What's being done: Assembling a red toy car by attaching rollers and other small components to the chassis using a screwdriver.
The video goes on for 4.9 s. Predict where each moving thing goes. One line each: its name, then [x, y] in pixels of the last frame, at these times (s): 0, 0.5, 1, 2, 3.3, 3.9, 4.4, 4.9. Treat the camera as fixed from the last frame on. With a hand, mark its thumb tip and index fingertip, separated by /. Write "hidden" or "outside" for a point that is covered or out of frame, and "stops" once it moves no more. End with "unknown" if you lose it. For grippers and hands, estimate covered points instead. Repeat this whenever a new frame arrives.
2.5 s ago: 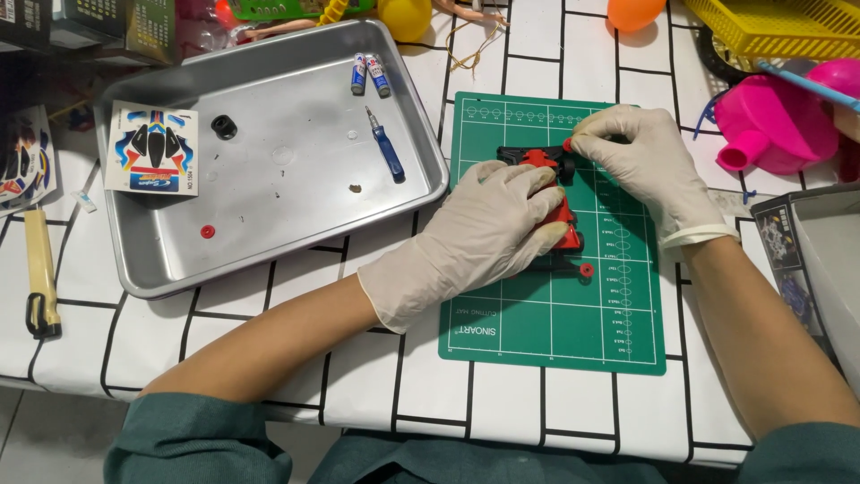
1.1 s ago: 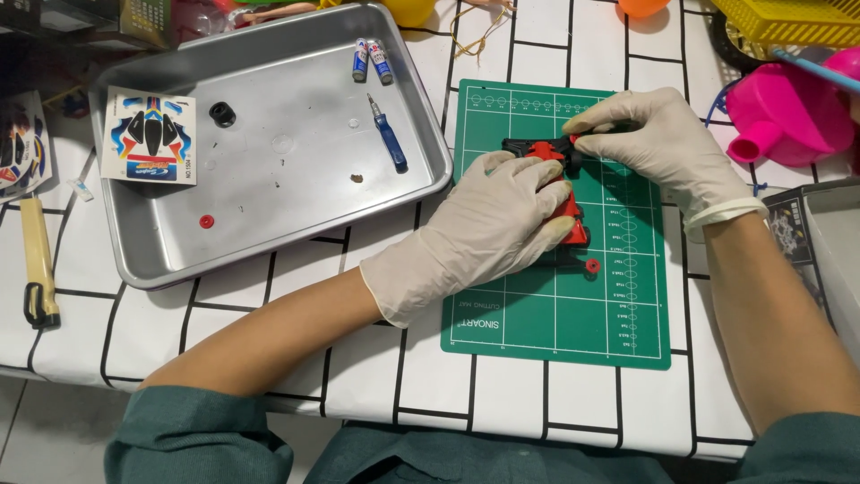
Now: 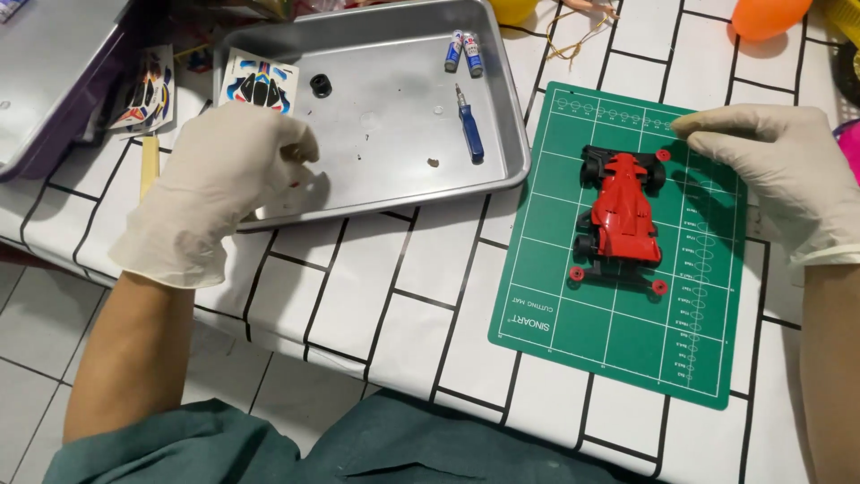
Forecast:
small red roller: [294, 183] [297, 178] [575, 147] [598, 138] [585, 141] [577, 142] stops
left hand: [304, 178]/[303, 159] [282, 191]/[287, 188] [568, 158]/[571, 127] [611, 305]/[629, 216] [601, 281]/[623, 223] [603, 280]/[622, 223] [596, 278]/[620, 223] [593, 280]/[620, 225]
right hand: [688, 141]/[680, 123] [688, 138]/[680, 124] [633, 169]/[636, 136] [598, 149]/[591, 130] [593, 147]/[580, 136] [584, 150]/[574, 135] stops

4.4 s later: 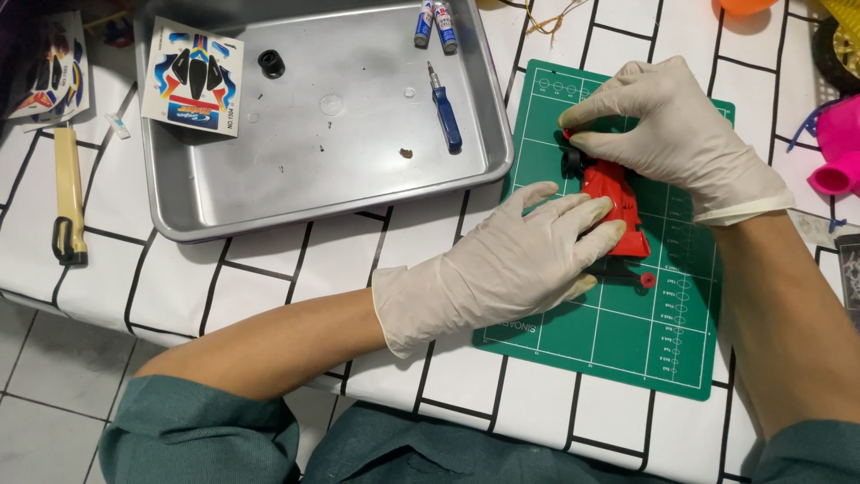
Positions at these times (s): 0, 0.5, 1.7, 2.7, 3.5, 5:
blue-handled screwdriver: [445, 112] [445, 112] [445, 112] [445, 112] [445, 112] [736, 219]
left hand: [589, 279]/[616, 224] [586, 281]/[616, 225] [587, 277]/[616, 223] [600, 282]/[619, 213] [323, 129]/[334, 117] [593, 267]/[605, 241]
right hand: [569, 138]/[563, 123] [571, 136]/[562, 123] [566, 140]/[561, 130] [603, 114]/[590, 95] [623, 114]/[611, 83] [754, 250]/[730, 193]

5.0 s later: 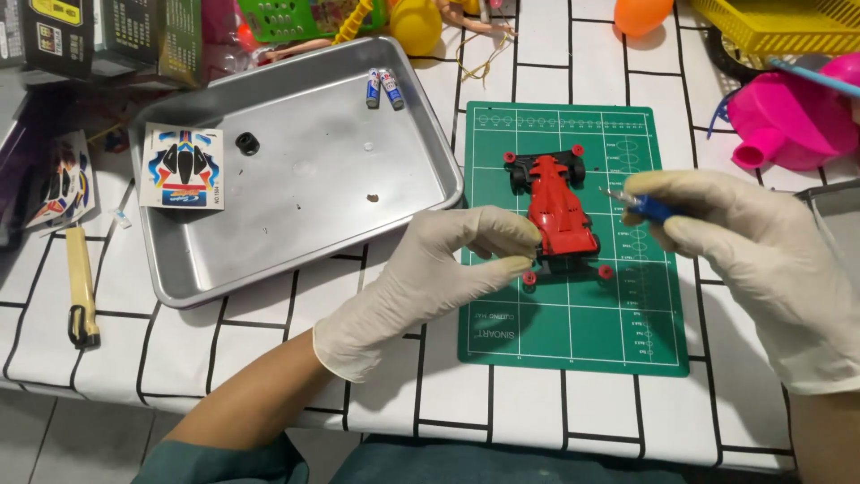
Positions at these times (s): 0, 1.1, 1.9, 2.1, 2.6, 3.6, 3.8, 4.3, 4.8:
blue-handled screwdriver: [648, 207] [635, 277] [635, 284] [635, 281] hidden hidden [604, 292] [607, 278] [636, 226]
left hand: [531, 267]/[534, 243] [550, 281]/[551, 255] [545, 267]/[554, 250] [534, 254]/[559, 247] [534, 259]/[558, 255] [543, 269]/[560, 255] [562, 288]/[561, 260] [553, 258]/[563, 248] [557, 251]/[550, 212]
right hand: [664, 230]/[634, 187] [594, 293]/[576, 268] [595, 287]/[574, 270] [590, 292]/[573, 266] [596, 294]/[578, 266] [593, 295]/[579, 262] [591, 298]/[577, 262] [597, 301]/[604, 244] [631, 241]/[635, 204]

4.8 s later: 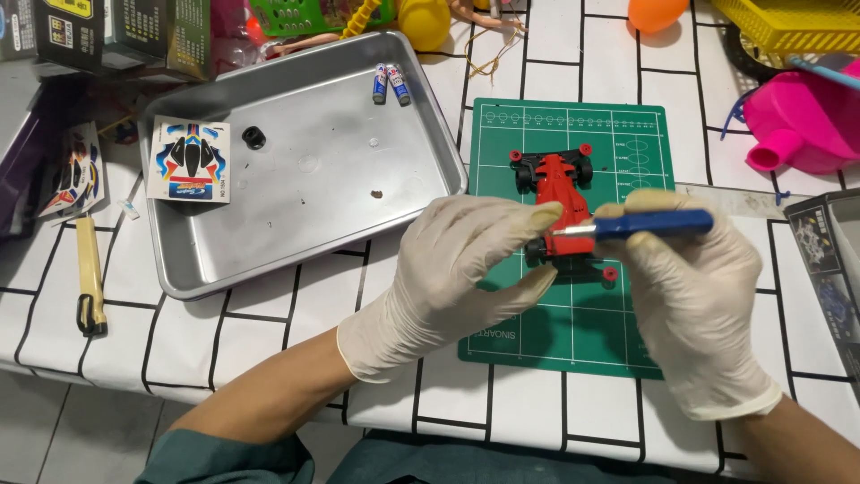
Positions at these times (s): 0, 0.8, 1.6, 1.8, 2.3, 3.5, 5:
blue-handled screwdriver: [637, 225] [658, 112] [632, 122] [635, 119] [630, 115] [611, 125] [605, 126]
tiny screw: [548, 234] [604, 137] [591, 146] [591, 145] [590, 148] stops
left hand: [555, 248]/[544, 209] [585, 300]/[585, 223] stops
right hand: [631, 239]/[636, 201] [648, 111]/[654, 97] [623, 122]/[626, 111] [624, 120]/[625, 108] [611, 119]/[651, 74] [618, 114]/[622, 83] [603, 121]/[607, 87]

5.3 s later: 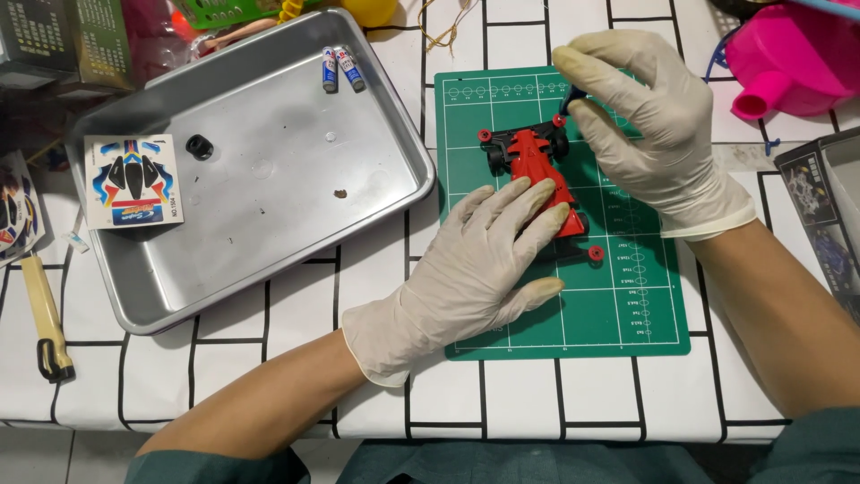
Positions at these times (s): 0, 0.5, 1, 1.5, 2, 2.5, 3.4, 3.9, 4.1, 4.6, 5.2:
blue-handled screwdriver: [574, 97] [574, 101] [569, 104] [565, 106] [568, 105] [585, 100] [617, 72] [616, 76] [579, 149] [551, 186] [558, 169]
tiny screw: [262, 211] [262, 211] [262, 211] [262, 211] [262, 211] [262, 211] hidden hidden [464, 208] [464, 217] [463, 204]
left hand: [567, 286]/[562, 204] [566, 285]/[562, 205] [564, 286]/[561, 207] [564, 284]/[558, 207] [566, 288]/[559, 206] [568, 293]/[561, 211] [255, 226]/[265, 214] [406, 196]/[398, 165] [460, 233]/[455, 194] [463, 233]/[455, 194] [468, 213]/[444, 183]
right hand: [573, 93]/[567, 52] [562, 92]/[560, 58] [555, 88]/[553, 65] [576, 90]/[554, 71] [582, 95]/[549, 63] [578, 99]/[567, 55] [607, 76]/[611, 1] [613, 82]/outside [577, 162]/[601, 83] [542, 203]/[558, 141] [555, 189]/[583, 115]

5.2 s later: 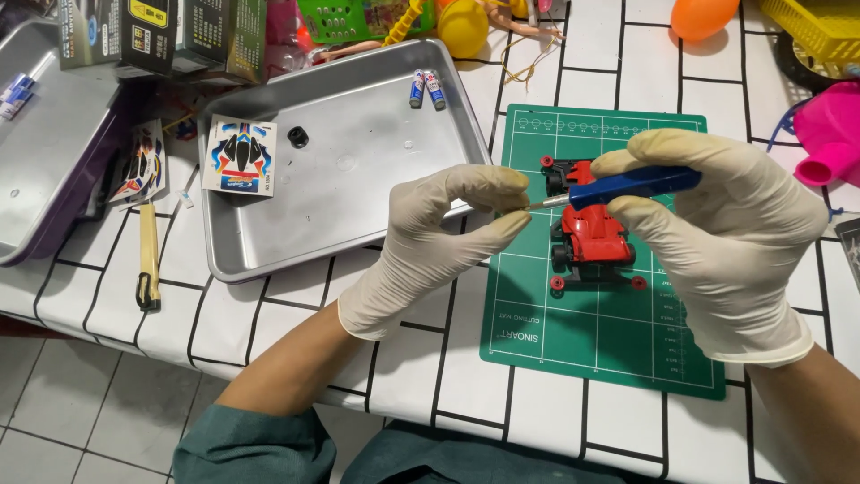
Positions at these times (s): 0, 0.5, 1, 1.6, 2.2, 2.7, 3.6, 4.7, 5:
blue-handled screwdriver: [618, 188] [623, 186] [638, 112] [565, 117] [560, 122] [556, 123] [553, 130] [545, 136] [545, 135]
tiny screw: [528, 207] [530, 204] [556, 157] [537, 155] stops
left hand: [530, 217]/[515, 186] [535, 222]/[518, 184] [543, 253]/[537, 227] [574, 355]/[605, 260] stops
right hand: [612, 205]/[648, 144] [619, 202]/[658, 142] [628, 111]/[673, 37] [559, 120]/[563, 65] [556, 126]/[553, 82] [552, 132]/[547, 85] [572, 120]/[546, 86] [548, 129]/[534, 97] [550, 132]/[528, 101]

